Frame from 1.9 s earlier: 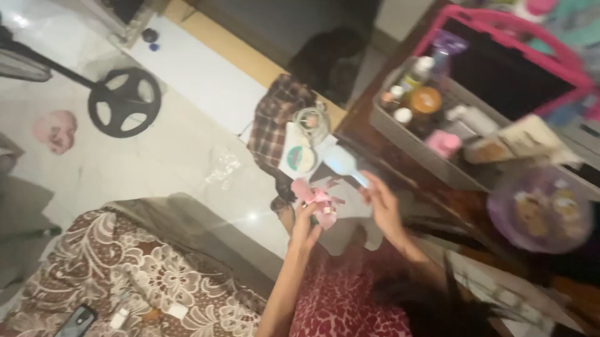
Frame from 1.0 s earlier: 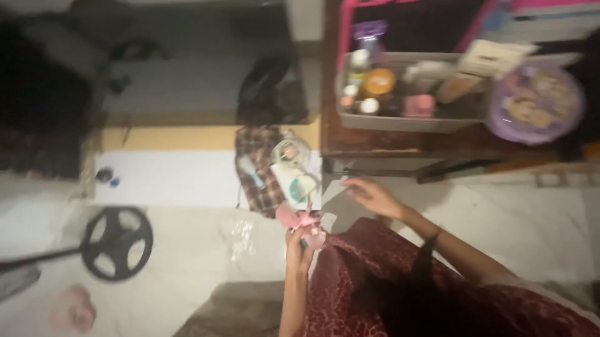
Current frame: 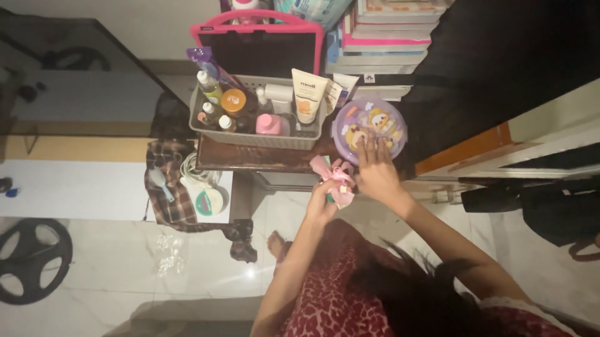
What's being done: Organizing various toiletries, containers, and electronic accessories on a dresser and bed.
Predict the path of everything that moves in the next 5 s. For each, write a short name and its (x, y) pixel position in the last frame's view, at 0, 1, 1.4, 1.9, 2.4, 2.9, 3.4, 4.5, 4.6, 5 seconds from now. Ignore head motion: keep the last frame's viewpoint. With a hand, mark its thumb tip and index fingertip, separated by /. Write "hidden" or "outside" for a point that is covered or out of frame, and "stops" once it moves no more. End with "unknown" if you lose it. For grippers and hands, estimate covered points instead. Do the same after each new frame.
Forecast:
pink bow and hair clips bunch: (335, 180) (330, 183) (329, 184) (342, 186) (338, 175) (337, 160) (319, 168) (339, 166) (352, 160) (431, 141)
round purple container: (369, 133) (370, 146) (365, 145) (365, 150) (364, 150) (368, 154) (371, 146) (376, 147) stops
clear cartoon-printed lid: (370, 130) (370, 143) (365, 142) (365, 148) (363, 148) (368, 151) (370, 142) (469, 144) (468, 150) (476, 165)
left hand: (339, 182)/(340, 161) (335, 187)/(338, 166) (336, 189)/(337, 165) (346, 192)/(344, 167) (342, 181)/(343, 159) (340, 161)/(342, 152) (327, 172)/(329, 151) (340, 174)/(342, 150) (355, 168)/(356, 146) (430, 154)/(445, 113)
right hand: (356, 172)/(362, 139) (325, 135)/(325, 125) (377, 123)/(380, 106) (365, 104)/(369, 112) (383, 129)/(389, 106) (390, 170)/(393, 165) (398, 160)/(404, 152) (502, 177)/(512, 171) (501, 176)/(508, 173) (508, 189)/(517, 184)

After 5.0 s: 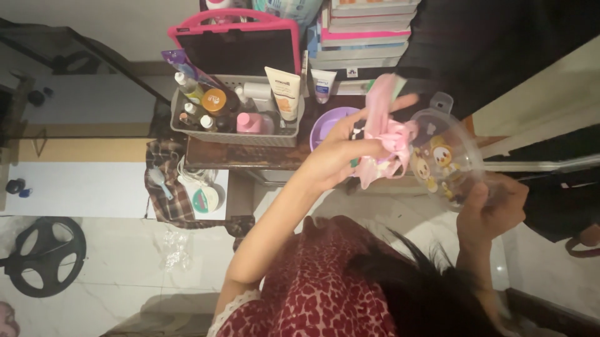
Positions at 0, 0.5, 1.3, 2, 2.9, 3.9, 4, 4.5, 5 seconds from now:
pink bow and hair clips bunch: (386, 136) (363, 134) (361, 140) (355, 144) stops
clear cartoon-printed lid: (444, 159) (440, 163) (435, 165) (433, 164) (429, 164) (443, 185) (443, 192) (437, 192) (418, 173)
left hand: (384, 149)/(402, 107) (364, 141)/(366, 122) (343, 136)/(340, 130) (330, 133)/(336, 118) (345, 137)/(328, 125) (386, 160)/(391, 139) (385, 155)/(386, 142) (334, 133)/(340, 119) (345, 143)/(327, 121)
right hand: (479, 184)/(490, 178) (474, 183)/(480, 181) (468, 185)/(476, 183) (464, 180)/(472, 180) (457, 182)/(467, 180) (478, 205)/(486, 204) (479, 210)/(490, 210) (466, 209)/(476, 206) (457, 192)/(462, 185)

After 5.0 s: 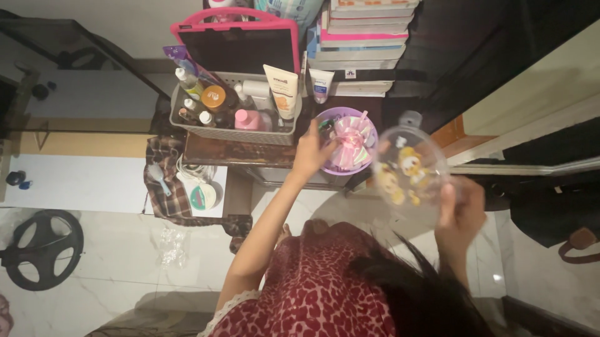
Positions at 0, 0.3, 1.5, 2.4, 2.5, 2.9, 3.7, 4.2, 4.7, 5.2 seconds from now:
clear cartoon-printed lid: (411, 171) (360, 152) (345, 136) (345, 139) (345, 139) (346, 136) (346, 134) (339, 140) (342, 138) (343, 136)
left hand: (340, 140)/(323, 119) (310, 129)/(318, 125) (308, 157)/(309, 148) (327, 169)/(311, 153) (328, 167)/(309, 151) (330, 148)/(308, 125) (330, 146)/(309, 124) (318, 143)/(302, 131) (316, 135)/(310, 124) (319, 133)/(310, 116)
right hand: (448, 190)/(453, 184) (409, 167)/(405, 156) (383, 147)/(384, 139) (369, 154)/(384, 137) (369, 152)/(384, 135) (369, 148)/(390, 133) (373, 145)/(384, 133) (364, 166)/(379, 153) (378, 165)/(379, 157) (374, 163)/(377, 158)

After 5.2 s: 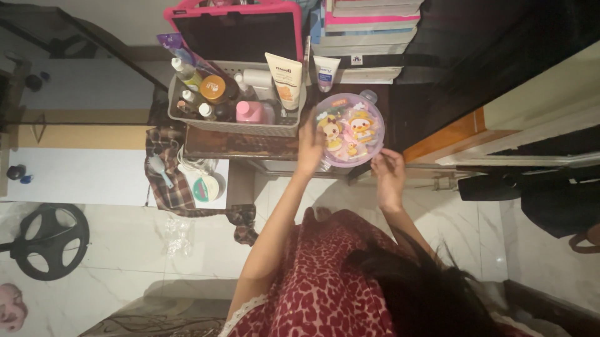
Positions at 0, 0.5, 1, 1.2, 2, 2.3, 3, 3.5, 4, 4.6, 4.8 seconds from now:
left hand: (322, 127)/(312, 109) (360, 146)/(368, 114) (360, 149)/(368, 115) (362, 151)/(368, 115) (365, 149)/(363, 114) (365, 151)/(360, 112) (307, 164)/(303, 154) (317, 160)/(316, 156) (321, 171)/(321, 133) (323, 169)/(325, 133) (340, 170)/(330, 132)
right hand: (379, 157)/(382, 150) (370, 161)/(381, 141) (368, 159)/(366, 140) (370, 157)/(365, 140) (370, 115)/(373, 97) (373, 110)/(371, 99) (374, 112)/(372, 98) (373, 111)/(370, 100) (360, 117)/(361, 98) (358, 113)/(359, 97) (351, 116)/(355, 95)

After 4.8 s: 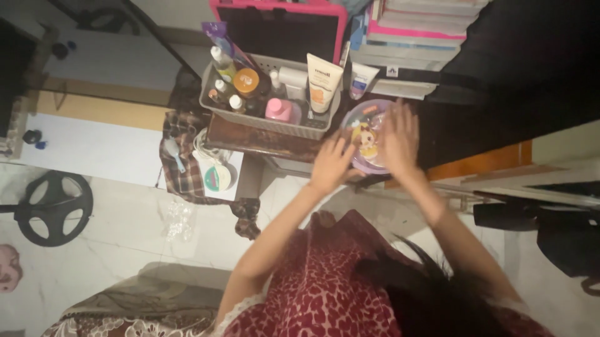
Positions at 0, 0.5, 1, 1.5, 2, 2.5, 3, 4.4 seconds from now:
round purple container: (374, 139) (387, 127) stops
clear cartoon-printed lid: (374, 137) (387, 125) stops
small white tube with blue cap: (362, 80) (362, 80) (362, 76) (337, 93) (312, 97) stops
slim cream tube: (344, 59) (344, 59) (344, 59) (344, 59) (344, 59) (345, 62) (357, 108) (301, 99)
left hand: (364, 176)/(360, 137) (319, 158)/(321, 142) (264, 128)/(262, 114) (284, 61)/(292, 41) (274, 79)/(284, 61) (257, 90)/(260, 78) (272, 91)/(283, 73) (275, 108)/(277, 85)
right hand: (383, 124)/(390, 103) (374, 128)/(380, 109) (364, 75)/(368, 63) (346, 87)/(349, 80) (309, 93)/(312, 77) (343, 62)/(355, 62) (366, 111)/(370, 107) (316, 105)/(313, 87)

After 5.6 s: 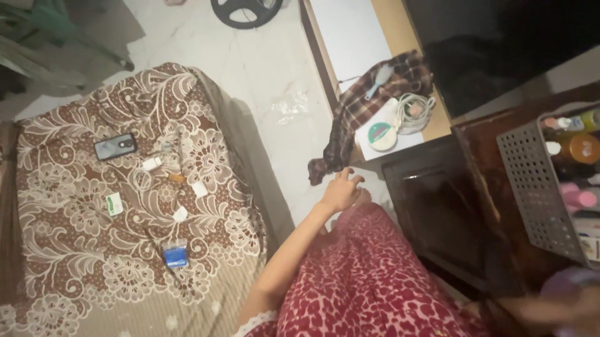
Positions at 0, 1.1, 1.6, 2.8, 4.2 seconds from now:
round white and teal body lotion jar: (382, 136) (383, 144) (355, 129) (554, 322) outside
left hand: (358, 191)/(364, 179) (350, 154)/(349, 145) (340, 145)/(328, 141) (544, 317)/(530, 304) (581, 278)/(581, 272)
right hand: outside/(587, 240) (368, 152)/(392, 127) (344, 136)/(370, 112) (532, 325)/outside (568, 323)/outside

